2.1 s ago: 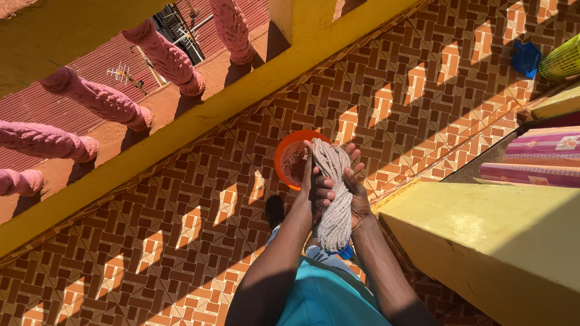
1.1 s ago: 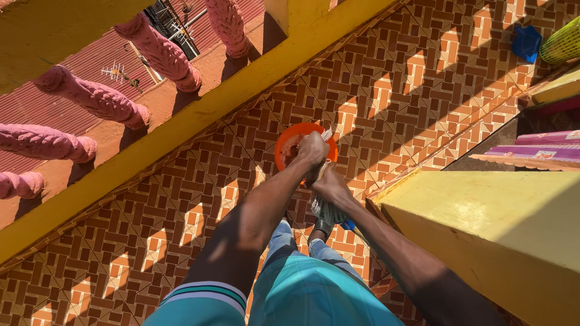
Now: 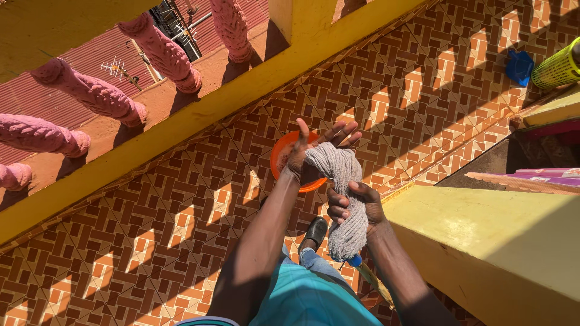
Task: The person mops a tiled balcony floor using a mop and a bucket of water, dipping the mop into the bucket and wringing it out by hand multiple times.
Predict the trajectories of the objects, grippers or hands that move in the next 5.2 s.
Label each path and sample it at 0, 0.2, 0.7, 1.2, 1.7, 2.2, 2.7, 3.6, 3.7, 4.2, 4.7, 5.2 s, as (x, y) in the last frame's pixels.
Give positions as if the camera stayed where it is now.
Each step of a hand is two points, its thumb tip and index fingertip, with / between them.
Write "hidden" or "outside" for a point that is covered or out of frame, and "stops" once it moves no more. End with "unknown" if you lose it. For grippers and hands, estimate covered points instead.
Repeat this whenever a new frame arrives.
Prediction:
string mop with wooden handle: (347, 208) (341, 211) (343, 210) (327, 199) (314, 200) (319, 199) (329, 200) (339, 213) (340, 216) (325, 212) (313, 204) (311, 206)
left hand: (305, 124)/(351, 126) (288, 159)/(322, 131) (343, 126)/(338, 140) (334, 132)/(329, 149) (324, 138)/(321, 153) (322, 144)/(323, 151) (273, 141)/(312, 131) (351, 160)/(340, 148) (357, 157)/(343, 151) (338, 152)/(335, 155) (320, 153)/(321, 148) (316, 131)/(314, 155)
right hand: (354, 184)/(328, 180) (354, 185)/(321, 181) (335, 183)/(318, 190) (312, 175)/(306, 179) (301, 177)/(304, 183) (302, 181)/(309, 180) (319, 175)/(316, 181) (340, 177)/(324, 187) (336, 179)/(325, 187) (315, 189)/(313, 196) (305, 179)/(307, 188) (301, 183)/(304, 191)

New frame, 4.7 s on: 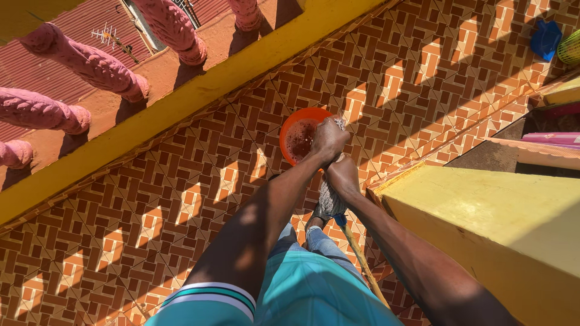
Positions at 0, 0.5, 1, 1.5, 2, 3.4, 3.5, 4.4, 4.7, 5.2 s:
string mop with wooden handle: (333, 188) (331, 190) (332, 190) (369, 161) (378, 147) (350, 114) (354, 115) (366, 121) (350, 113) (337, 111)
left hand: (341, 135)/(342, 129) (339, 111)/(334, 136) (329, 114)/(330, 134) (346, 145)/(332, 134) (376, 162)/(349, 145) (354, 131)/(355, 123) (341, 131)/(344, 123) (335, 142)/(344, 131) (356, 137)/(355, 130) (353, 138)/(353, 129)
right hand: (324, 162)/(326, 172) (320, 166)/(323, 174) (317, 165)/(333, 167) (361, 145)/(372, 138) (373, 133)/(383, 131) (344, 110)/(347, 99) (349, 109)/(350, 100) (347, 124)/(358, 114) (337, 125)/(345, 106) (336, 121)/(334, 120)

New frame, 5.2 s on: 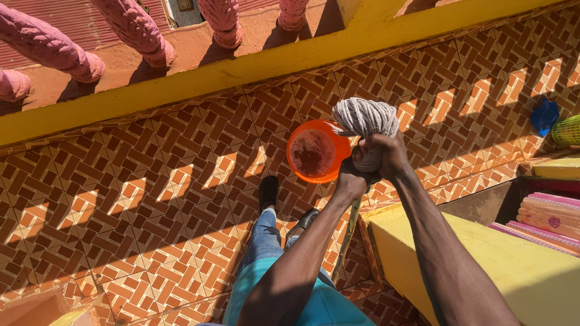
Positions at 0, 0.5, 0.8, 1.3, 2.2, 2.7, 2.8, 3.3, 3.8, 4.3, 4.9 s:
string mop with wooden handle: (366, 134) (357, 142) (340, 135) (246, 123) outside outside outside outside outside outside outside
left hand: (373, 163)/(374, 154) (355, 158)/(349, 147) (357, 142)/(340, 129) (253, 135)/(236, 122) outside (5, 293)/(2, 286) (3, 284)/(1, 281) outside outside outside outside
right hand: (366, 144)/(363, 141) (376, 141)/(372, 145) (364, 200)/(356, 206) (307, 188)/(287, 201) (98, 202)/(94, 209) outside outside outside outside outside outside

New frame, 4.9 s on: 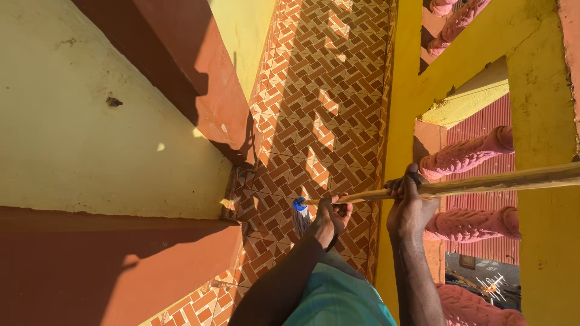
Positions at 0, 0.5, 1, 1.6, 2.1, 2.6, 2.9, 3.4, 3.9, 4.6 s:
string mop with wooden handle: (302, 206) (325, 75) (340, 26) (359, 26) (390, 4) (363, 16) (319, 1) (310, 21) (359, 33) (295, 31)
left hand: (337, 197)/(346, 199) (356, 105)/(360, 103) (392, 76)/(390, 74) (407, 69)/(403, 70) (436, 65)/(420, 67) (419, 51)/(407, 62) (363, 58)/(357, 64) (384, 58)/(375, 63) (416, 72)/(409, 73) (360, 80)/(358, 84)
right hand: (412, 173)/(407, 187) (469, 63)/(450, 86) (415, 25)/(406, 44) outside outside/(457, 15) outside (420, 2)/(410, 27) outside outside (440, 21)/(434, 43)

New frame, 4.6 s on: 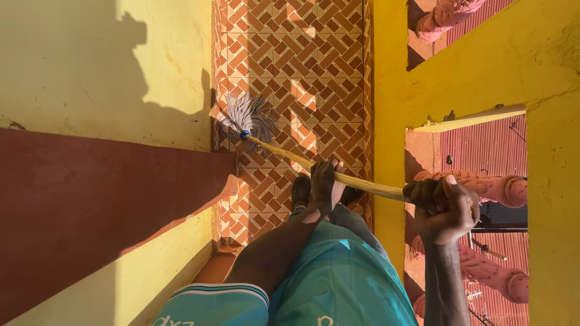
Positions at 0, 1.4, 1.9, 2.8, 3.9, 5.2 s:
string mop with wooden handle: (246, 133) (399, 279) outside outside outside outside
left hand: (342, 163)/(340, 165) (438, 285)/(429, 284) outside outside outside outside
right hand: (458, 180)/(449, 208) outside outside outside outside outside

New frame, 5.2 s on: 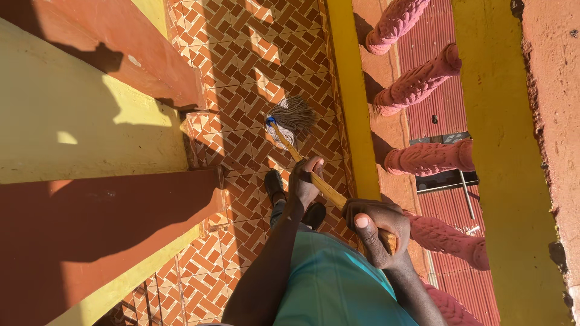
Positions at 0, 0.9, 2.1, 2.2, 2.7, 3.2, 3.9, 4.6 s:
string mop with wooden handle: (274, 121) (331, 187) (208, 308) (222, 303) (283, 234) outside (276, 281) outside
left hand: (323, 163)/(320, 164) (382, 209)/(381, 208) (317, 293)/(315, 294) (335, 300)/(334, 299) (344, 274)/(345, 271) outside (327, 295)/(324, 297) outside
right hand: (364, 214)/(366, 229) (406, 291)/(411, 312) outside outside outside outside outside outside

